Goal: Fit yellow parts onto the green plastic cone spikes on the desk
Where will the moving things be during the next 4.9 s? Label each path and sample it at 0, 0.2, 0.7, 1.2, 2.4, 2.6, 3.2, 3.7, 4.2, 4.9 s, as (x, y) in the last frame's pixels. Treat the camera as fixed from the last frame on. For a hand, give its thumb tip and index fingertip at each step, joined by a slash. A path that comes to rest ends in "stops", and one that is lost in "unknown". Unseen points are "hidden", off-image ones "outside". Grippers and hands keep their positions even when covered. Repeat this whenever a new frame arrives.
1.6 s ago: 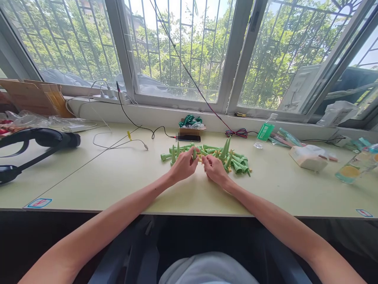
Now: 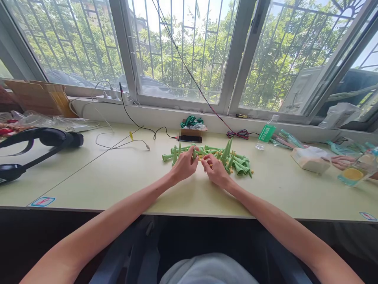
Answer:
green plastic cone spike: (195, 154) (195, 154) (196, 156) (197, 160) (198, 160) (198, 160) (198, 163) stops
left hand: (198, 158)/(200, 153) (198, 159)/(200, 153) (200, 161)/(202, 155) (202, 163)/(201, 163) (204, 163)/(203, 166) stops
right hand: (202, 160)/(203, 163) (202, 161)/(203, 163) (203, 159)/(206, 168) (204, 158)/(206, 167) (204, 157)/(207, 168) (204, 157)/(207, 168) (204, 156)/(207, 169) (203, 159)/(205, 166) (203, 158)/(208, 167) (203, 157)/(208, 168)

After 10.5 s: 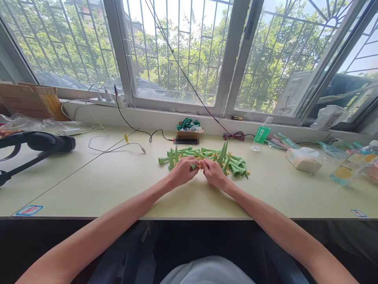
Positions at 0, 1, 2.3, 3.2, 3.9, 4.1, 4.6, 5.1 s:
left hand: (198, 167)/(202, 169) (199, 168)/(201, 172) (200, 169)/(204, 171) (200, 168)/(202, 170) (197, 169)/(196, 167) (198, 170)/(197, 167) (196, 170)/(200, 161) (193, 165)/(196, 155)

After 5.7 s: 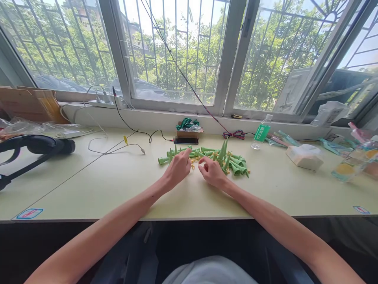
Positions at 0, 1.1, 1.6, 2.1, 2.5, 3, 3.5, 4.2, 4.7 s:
green plastic cone spike: (163, 161) (163, 161) (166, 159) (163, 123) (201, 153) (198, 155) (196, 155) (192, 146) (185, 143)
left hand: (188, 160)/(194, 154) (162, 146)/(165, 145) (167, 162)/(162, 161) (168, 134)/(165, 131) (199, 162)/(199, 157) (198, 163)/(196, 159) (197, 162)/(196, 159) (196, 156)/(192, 153) (192, 151)/(187, 149)
right hand: (200, 167)/(198, 166) (198, 172)/(195, 169) (197, 173)/(193, 167) (195, 171)/(192, 163) (195, 170)/(194, 170) (196, 170)/(197, 172) (199, 169)/(200, 170) (198, 172)/(197, 173) (195, 174)/(192, 175)

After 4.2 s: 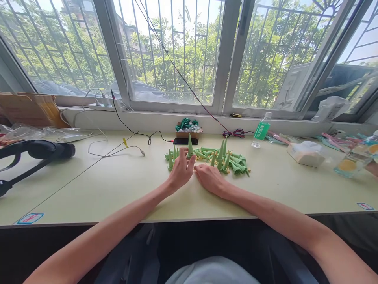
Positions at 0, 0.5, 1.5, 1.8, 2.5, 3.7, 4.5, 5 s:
green plastic cone spike: (190, 147) (184, 143) (195, 155) (193, 155) (194, 156) (195, 158) (198, 160) (197, 157)
small yellow plastic part: hidden hidden hidden hidden (200, 167) (200, 168) (201, 162) (201, 160)
left hand: (196, 156)/(192, 153) (192, 152)/(186, 150) (200, 163)/(195, 162) (202, 163)/(194, 162) (201, 164)/(195, 165) (201, 166)/(194, 168) (203, 168)/(199, 167) (204, 164)/(198, 166)
right hand: (198, 172)/(197, 173) (195, 175)/(192, 175) (204, 170)/(201, 169) (203, 169)/(201, 169) (206, 169)/(202, 169) (205, 168)/(201, 167) (202, 163)/(202, 166) (202, 159)/(200, 161)

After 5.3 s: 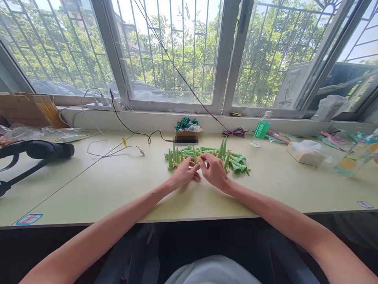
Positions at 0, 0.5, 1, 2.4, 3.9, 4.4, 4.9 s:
left hand: (204, 163)/(197, 165) (200, 162)/(195, 163) (200, 162)/(194, 162) (198, 168)/(192, 166) (197, 166)/(196, 163) (199, 167)/(197, 166) (199, 169)/(201, 164)
right hand: (201, 160)/(199, 161) (201, 160)/(198, 162) (201, 160)/(199, 162) (200, 165)/(200, 170) (201, 165)/(199, 165) (201, 166)/(201, 171) (203, 162)/(205, 169)

